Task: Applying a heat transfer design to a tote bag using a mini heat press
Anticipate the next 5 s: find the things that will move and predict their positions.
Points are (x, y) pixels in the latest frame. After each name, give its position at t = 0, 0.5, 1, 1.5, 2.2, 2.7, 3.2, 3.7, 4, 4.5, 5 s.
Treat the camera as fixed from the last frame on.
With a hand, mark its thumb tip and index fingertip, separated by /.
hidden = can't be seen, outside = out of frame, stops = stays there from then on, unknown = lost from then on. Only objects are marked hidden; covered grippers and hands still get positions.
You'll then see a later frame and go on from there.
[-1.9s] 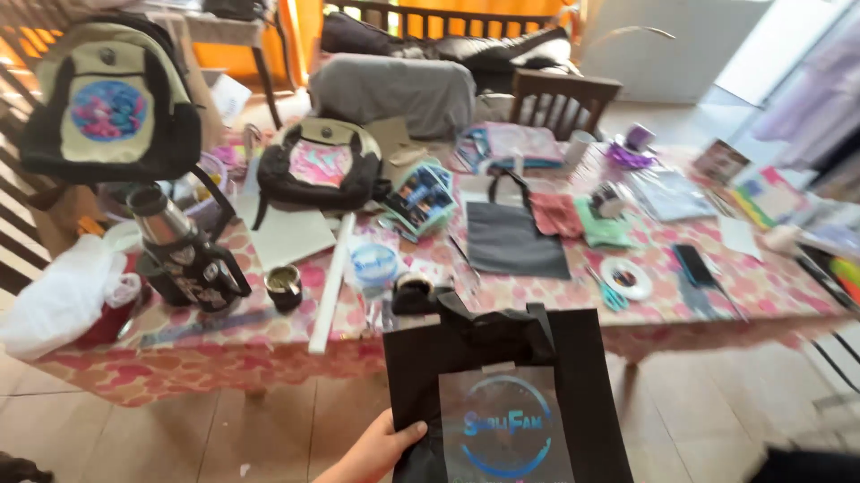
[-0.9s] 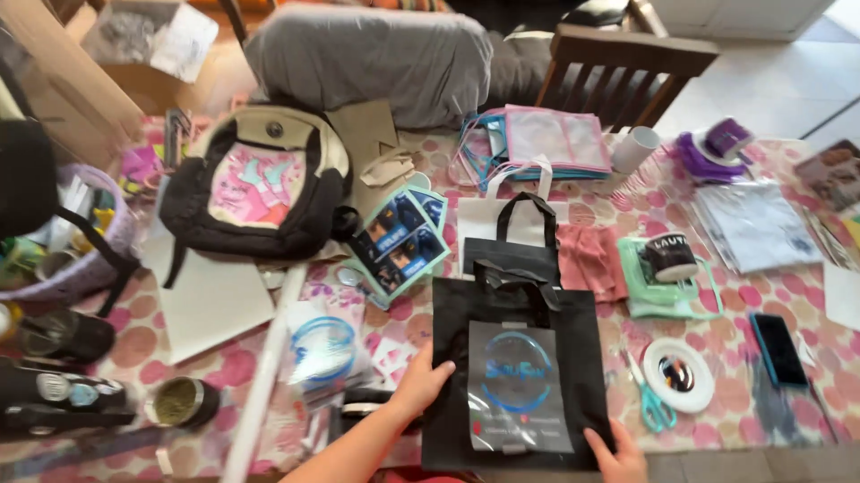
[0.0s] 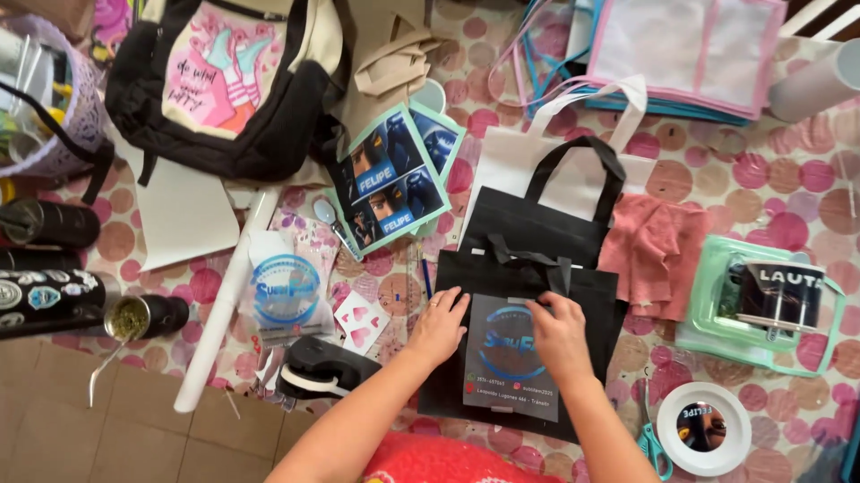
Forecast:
left hand: (463, 330)/(466, 295) (463, 330)/(480, 311) (444, 331)/(479, 312) (441, 333)/(479, 312) (442, 332)/(479, 312) (442, 332)/(480, 311) (484, 358)/(486, 354) (448, 339)/(478, 320) (447, 337)/(479, 319) (448, 337)/(479, 319) (447, 339)/(482, 332)
right hand: (534, 314)/(529, 304) (502, 328)/(496, 320) (514, 351)/(508, 338) (518, 364)/(512, 350) (517, 371)/(511, 358) (510, 377)/(505, 367) (498, 377)/(498, 363) (527, 369)/(514, 358) (531, 378)/(515, 366) (528, 383)/(513, 371) (527, 385)/(514, 374)

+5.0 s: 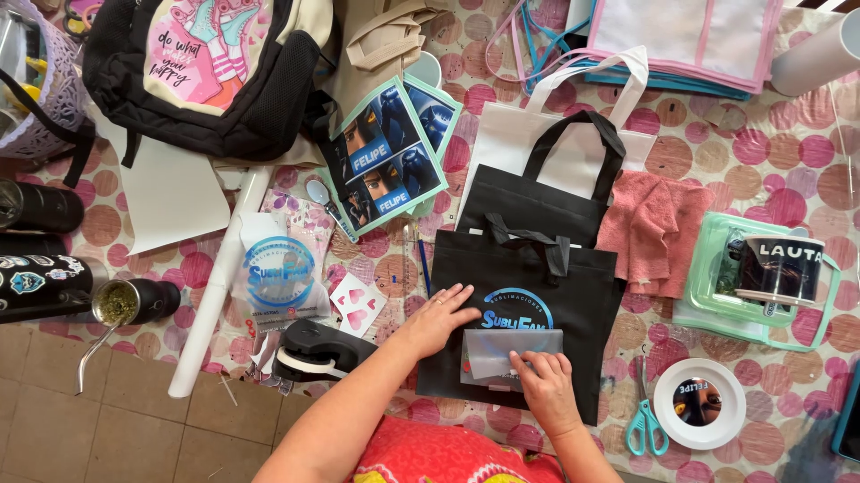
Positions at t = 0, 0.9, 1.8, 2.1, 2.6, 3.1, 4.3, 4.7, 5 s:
left hand: (444, 321)/(479, 314) (448, 323)/(481, 311) (449, 321)/(480, 317) (445, 326)/(482, 326) (449, 329)/(483, 322) (446, 328)/(482, 323) (432, 318)/(480, 303) (466, 324)/(482, 295) (480, 334)/(487, 288)

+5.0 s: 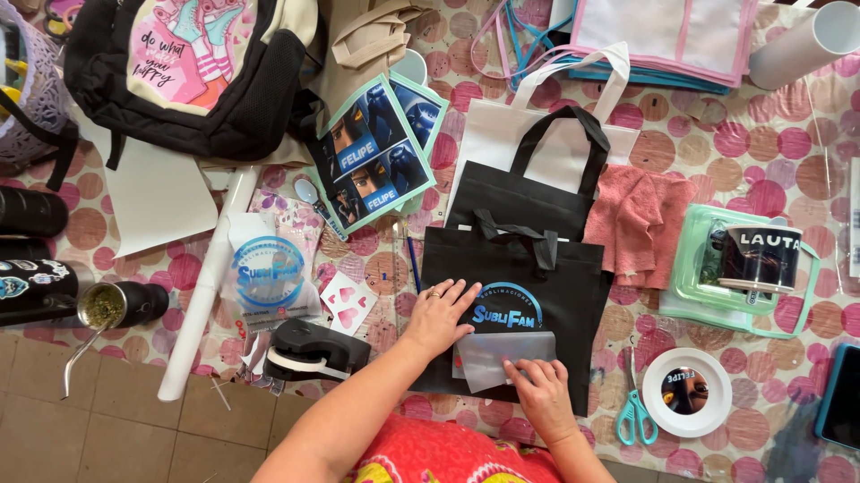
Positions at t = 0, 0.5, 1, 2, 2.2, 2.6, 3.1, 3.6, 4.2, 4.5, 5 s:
translucent logo transfer film: (505, 358) (503, 362) (504, 362) (504, 330) stops
left hand: (472, 329)/(478, 284) (463, 315)/(479, 286) (460, 314)/(478, 289) (455, 339)/(471, 302) (455, 338)/(471, 301) (455, 339)/(470, 302) (446, 361)/(470, 302) unknown
right hand: (519, 375)/(506, 362) (514, 384)/(504, 373) (516, 384)/(505, 373) (531, 341)/(539, 344) (519, 345)/(528, 350) (471, 333)/(481, 337) (456, 384)/(477, 381) (467, 372)/(467, 370) (471, 368)/(472, 368) (475, 368)/(475, 370) (483, 366)/(482, 371)

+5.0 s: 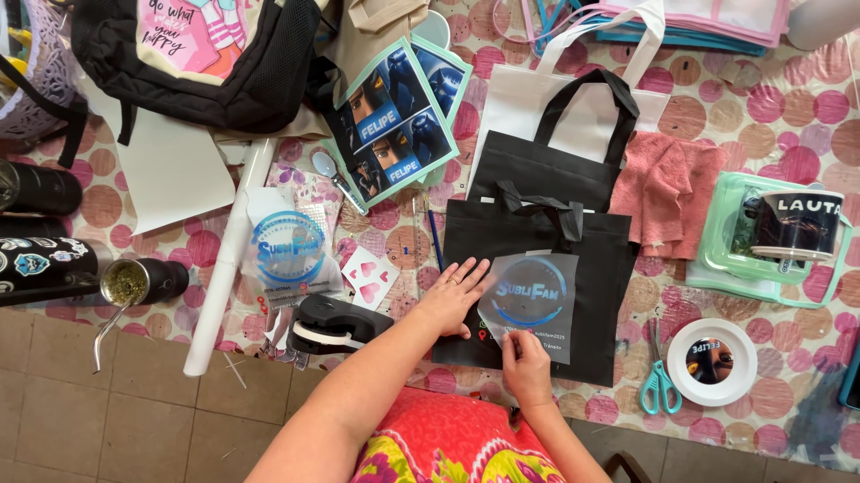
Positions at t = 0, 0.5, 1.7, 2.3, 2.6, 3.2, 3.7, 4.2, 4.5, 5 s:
left hand: (465, 339)/(491, 277) (465, 338)/(492, 274) (482, 314)/(493, 272) unknown
right hand: (507, 338)/(507, 343) (513, 338)/(514, 344) (518, 329)/(519, 327) (530, 331)/(531, 329) (530, 332)/(532, 331) (524, 332)/(525, 330) (507, 336)/(515, 335) (505, 335)/(513, 338) (507, 331)/(514, 334) (500, 350)/(517, 348)

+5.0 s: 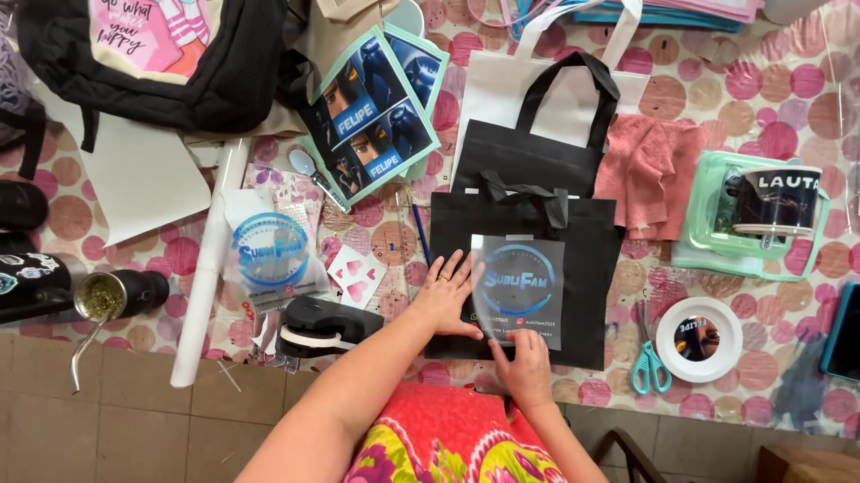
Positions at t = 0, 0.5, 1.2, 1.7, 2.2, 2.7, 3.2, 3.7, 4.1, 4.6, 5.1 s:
left hand: (481, 339)/(483, 264) (472, 339)/(484, 264) (472, 333)/(497, 327) (470, 337)/(496, 333) (472, 340)/(494, 332) (480, 349)/(482, 340) (472, 343)/(493, 331) stops
right hand: (493, 342)/(509, 338) (503, 344)/(510, 347) (511, 345)/(508, 339) (510, 344)/(507, 340) (510, 344)/(508, 341) (509, 345)/(507, 340) (511, 346)/(508, 341) (516, 345)/(513, 342) (519, 345)/(516, 342) stops

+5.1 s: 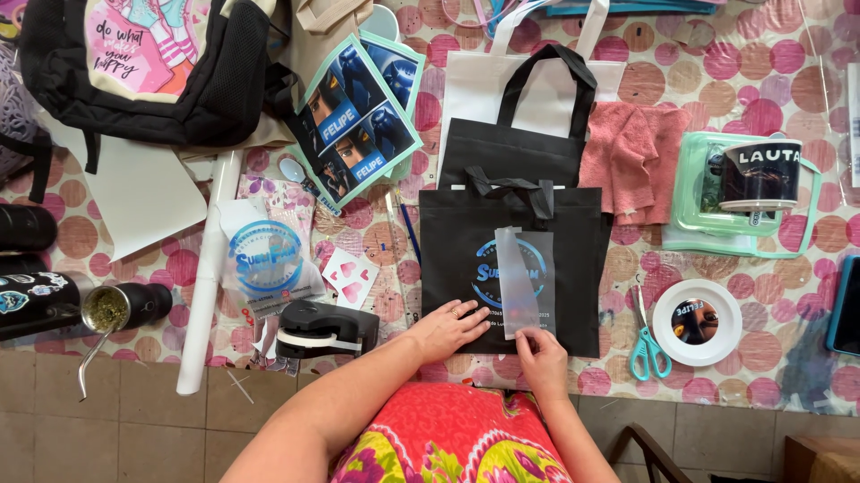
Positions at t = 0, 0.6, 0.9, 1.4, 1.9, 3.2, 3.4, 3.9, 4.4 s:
translucent logo transfer film: (525, 283) (526, 283) (527, 283) (525, 284) (509, 285) (504, 286) stops
left hand: (466, 337)/(489, 324) (465, 337)/(488, 325) (467, 336)/(489, 325) (474, 338)/(494, 321) (467, 348)/(489, 325) (463, 348)/(486, 324) (463, 349)/(486, 324) (509, 341)/(496, 343) (534, 346)/(536, 323)
right hand: (520, 334)/(518, 335) (524, 335)/(521, 334) (523, 335)/(521, 334) (519, 336)/(518, 335) (509, 339)/(512, 333) (542, 338)/(543, 336) (538, 337)/(539, 331) (538, 340)/(537, 333) (551, 350)/(553, 330)

